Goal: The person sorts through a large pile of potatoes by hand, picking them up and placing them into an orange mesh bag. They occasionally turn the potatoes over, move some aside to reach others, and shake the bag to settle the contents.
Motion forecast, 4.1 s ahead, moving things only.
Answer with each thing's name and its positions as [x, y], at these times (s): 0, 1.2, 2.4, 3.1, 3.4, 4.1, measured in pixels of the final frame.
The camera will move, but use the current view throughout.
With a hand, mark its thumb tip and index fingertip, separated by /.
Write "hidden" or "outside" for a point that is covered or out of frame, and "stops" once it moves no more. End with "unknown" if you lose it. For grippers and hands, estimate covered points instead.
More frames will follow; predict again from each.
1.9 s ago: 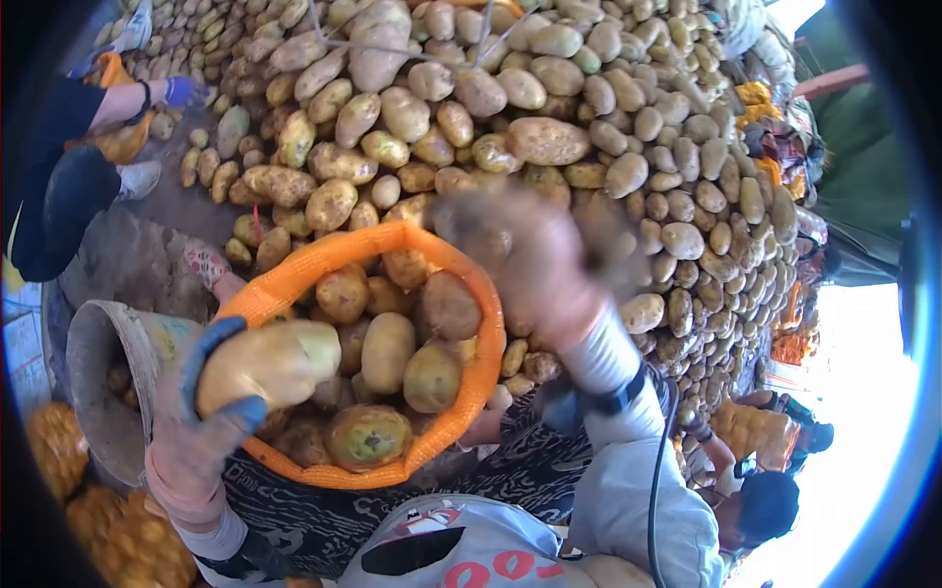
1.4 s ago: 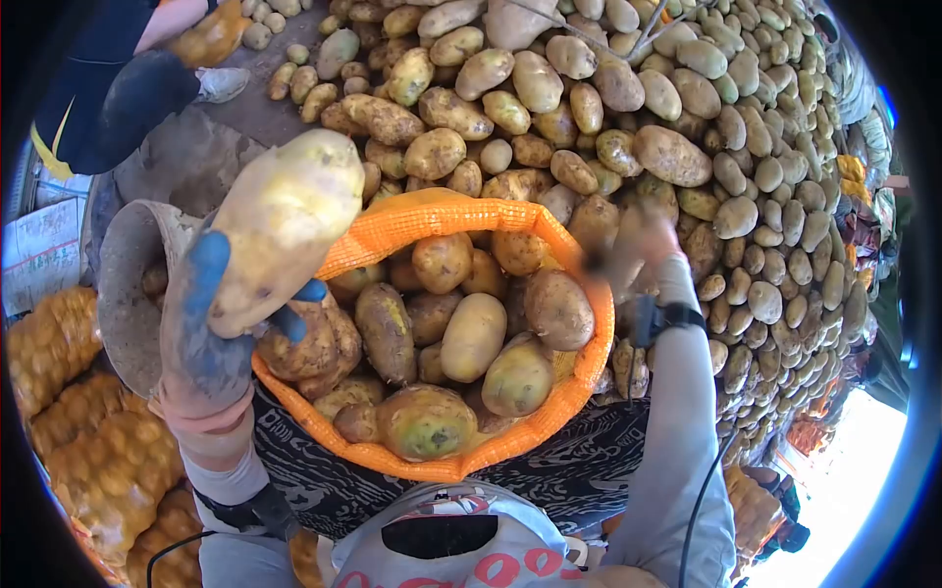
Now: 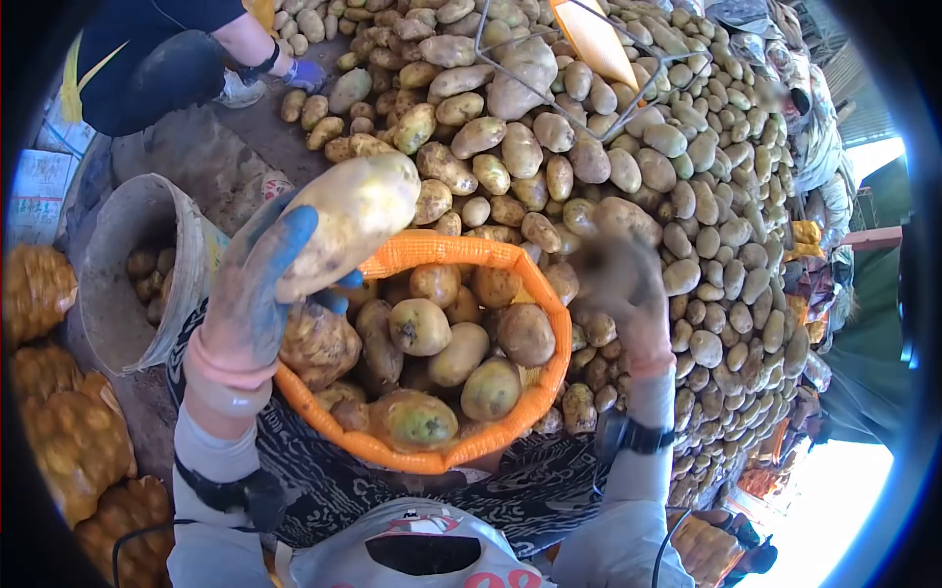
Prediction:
orange mesh bag: [421, 350] [404, 364] [426, 348] [425, 348] [414, 350] [406, 346]
large round scuffed potato: hidden hidden hidden hidden [601, 295] [402, 292]
left hand: [300, 207]/[334, 200] [348, 290]/[340, 271] [358, 267]/[374, 215] [352, 290]/[377, 291] [351, 283]/[388, 254] [342, 253]/[375, 218]
right hand: [591, 292]/[602, 247] [446, 346]/[479, 291] [572, 272]/[584, 262] [519, 287]/[549, 273] [618, 289]/[623, 258] [422, 355]/[448, 263]

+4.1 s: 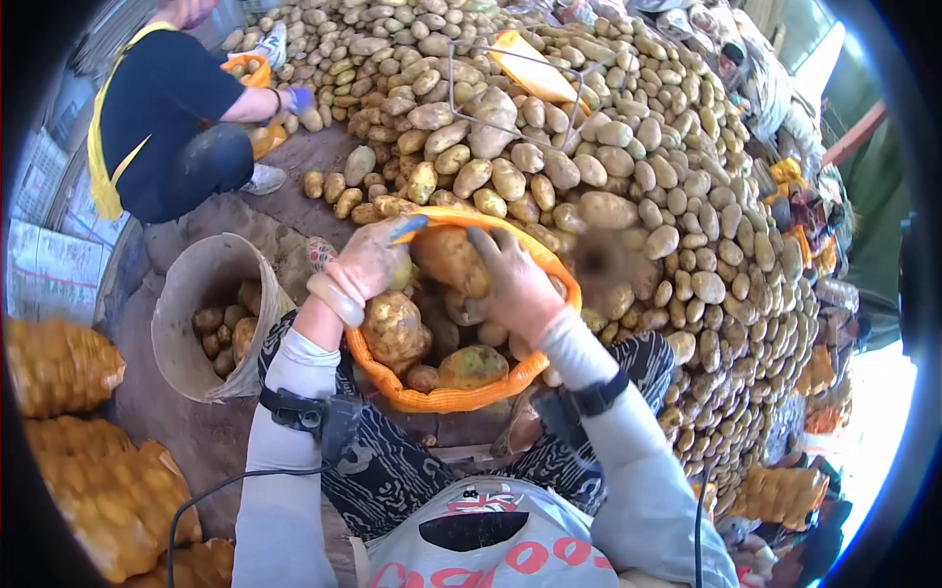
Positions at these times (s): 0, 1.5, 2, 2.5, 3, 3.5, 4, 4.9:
large round scuffed potato: [450, 260] [450, 218] [448, 219] [453, 220] [440, 219] stops
oval golden potato: hidden [589, 261] [507, 272] [432, 282] stops
left hand: [406, 246]/[423, 222] [462, 241]/[463, 195] [459, 242]/[458, 195] [462, 235]/[445, 191] [449, 241]/[439, 191] [451, 239]/[443, 196] [447, 235]/[429, 190] [440, 237]/[428, 192]
right hand: [473, 304]/[475, 234] [570, 283]/[592, 242] [433, 297]/[447, 284] [575, 291]/[577, 288] [558, 296]/[560, 296] [448, 372]/[440, 334] [527, 364]/[541, 365] [508, 339]/[508, 298]

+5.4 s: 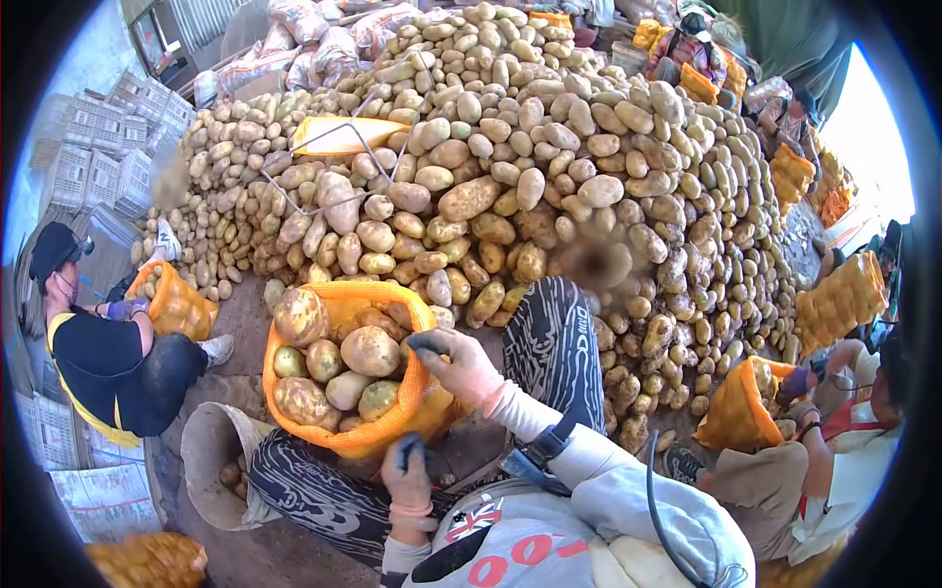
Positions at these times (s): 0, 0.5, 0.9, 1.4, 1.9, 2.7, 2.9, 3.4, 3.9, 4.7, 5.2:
smooth beige potato: hidden hidden hidden hidden [482, 204] [327, 304] stops
left hand: [415, 448]/[413, 437] [469, 466]/[462, 452] [368, 457]/[364, 440] [290, 255]/[286, 241] [319, 304]/[324, 283] [313, 286]/[315, 281] [309, 287]/[308, 280] [307, 311]/[302, 279] [298, 308]/[291, 287] stops
right hand: [422, 353]/[414, 341] [440, 357]/[429, 345] [584, 210]/[577, 197] [529, 164]/[540, 160] [475, 194]/[482, 182] [341, 304]/[325, 296] [331, 278]/[323, 270] [358, 249]/[357, 244] [416, 275]/[417, 256] [338, 317]/[331, 305] [370, 253]/[365, 225]

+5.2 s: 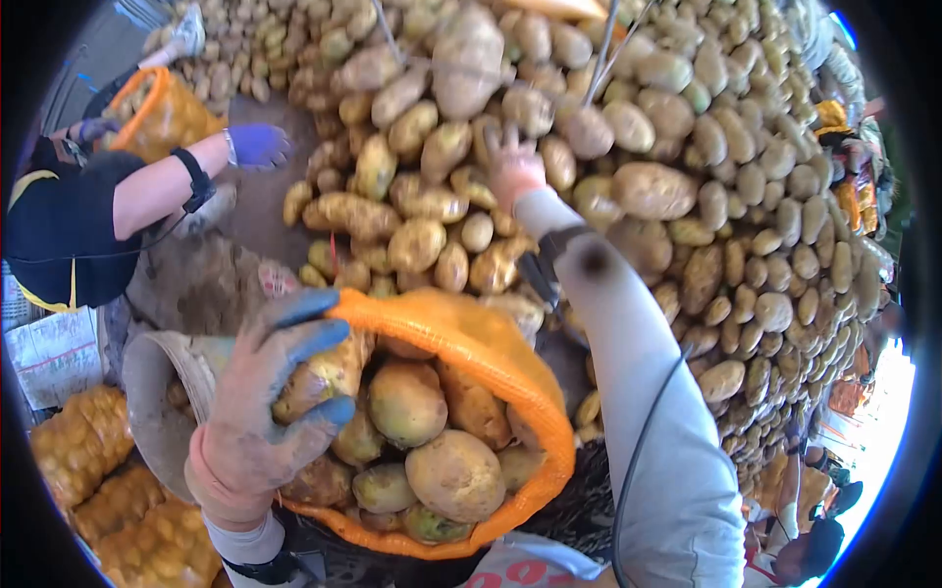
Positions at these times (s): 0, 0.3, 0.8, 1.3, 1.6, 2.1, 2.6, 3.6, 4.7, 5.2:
orange mesh bag: [424, 423] [421, 429] [428, 463] [439, 499] [478, 518] [508, 487] [413, 430] [375, 517] [427, 497] [404, 517]
large round scuffed potato: [321, 373] [323, 367] [323, 380] [324, 393] [325, 401] stops
long yellow potato: [493, 143] [495, 166] [521, 473] [501, 410] [492, 381] [497, 373] stops
long pinkish potato: hidden hidden hidden hidden hidden hidden hidden [295, 496] outside outside
left hand: [347, 408]/[334, 336] [344, 404]/[334, 334] [419, 345]/[440, 288] [437, 284]/[456, 259] [466, 411]/[501, 326] [480, 380]/[474, 305] [305, 436]/[254, 357] [259, 465]/[257, 454] [269, 416]/[246, 383] [274, 495]/[261, 462]
right hand: [480, 173]/[494, 127] [492, 175]/[502, 146] [536, 538]/[590, 396] [459, 371]/[489, 291] [523, 413]/[551, 314] [651, 263]/[647, 249] [530, 275]/[538, 246] [357, 505]/[285, 480] [547, 438]/[568, 399] [546, 517]/[528, 483]

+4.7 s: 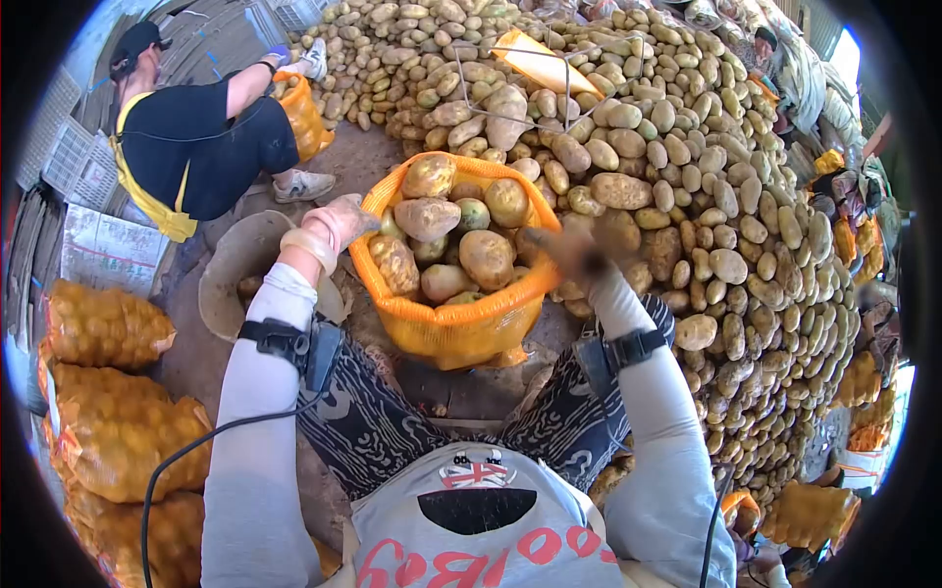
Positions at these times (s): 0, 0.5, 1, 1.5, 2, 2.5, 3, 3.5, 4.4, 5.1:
orange mesh bag: [456, 262] [442, 258] [446, 234] [421, 267] [409, 273] [386, 276] [393, 272] [435, 279] [417, 285] [444, 287]
long pinkish potato: [427, 218] [427, 218] [427, 218] [427, 218] [427, 218] [378, 327] [401, 282] stops
dusty beige potato: hidden hidden hidden hidden hidden hidden hidden hidden [470, 260] [360, 342]
left hand: [369, 228]/[360, 215] [368, 232]/[369, 217] [342, 202]/[340, 182] [339, 229]/[336, 214] [343, 211]/[340, 203] [343, 225]/[343, 216] [337, 236]/[339, 225] [346, 298]/[338, 285] [344, 356]/[342, 351] [343, 354]/[335, 320]
right hand: [529, 237]/[544, 240] [528, 275]/[519, 269] [530, 246]/[525, 237] [492, 279]/[488, 278] [486, 325]/[493, 329] [372, 349]/[365, 285] [403, 257]/[401, 208] [539, 338]/[543, 330] [500, 283]/[507, 219] [383, 325]/[382, 302]

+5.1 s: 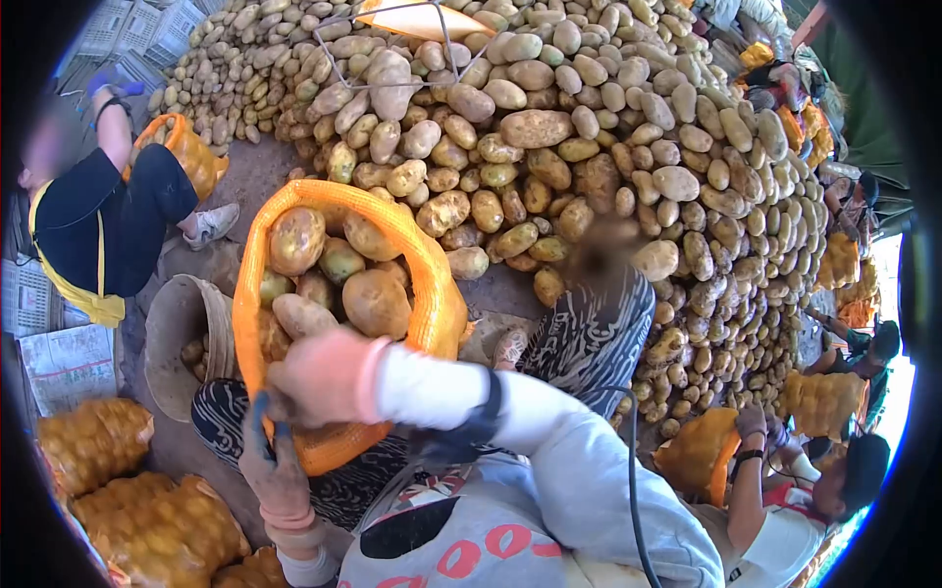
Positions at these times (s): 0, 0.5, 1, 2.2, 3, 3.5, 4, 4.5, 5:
orange mesh bag: [350, 316] [343, 300] [329, 318] [341, 310] [316, 321] [343, 300] [341, 322] [317, 310] [363, 310]
shiny yellow potato: hidden hidden [443, 193] [341, 411] [341, 411] [341, 411] [341, 411] hidden hidden
large lumpy tan potato: hidden hidden hidden hidden [356, 310] [375, 394] [388, 419] [376, 390] [373, 398]
rough brown potato: hidden hidden hidden hidden hidden hidden hidden [470, 176] [345, 357]
left hand: [275, 427]/[253, 396] [333, 425]/[294, 397] [336, 446]/[337, 437] [350, 439]/[348, 416] [372, 443]/[364, 431] [358, 438]/[357, 419] [373, 474]/[358, 448] [364, 447]/[344, 440] [370, 448]/[347, 421]
right hand: [299, 387]/[290, 360] [507, 246]/[507, 233] [442, 239]/[433, 179] [452, 267]/[456, 258] [389, 333]/[349, 277] [489, 178]/[480, 160] [506, 209]/[512, 199] [476, 167]/[468, 153] [527, 210]/[522, 178]

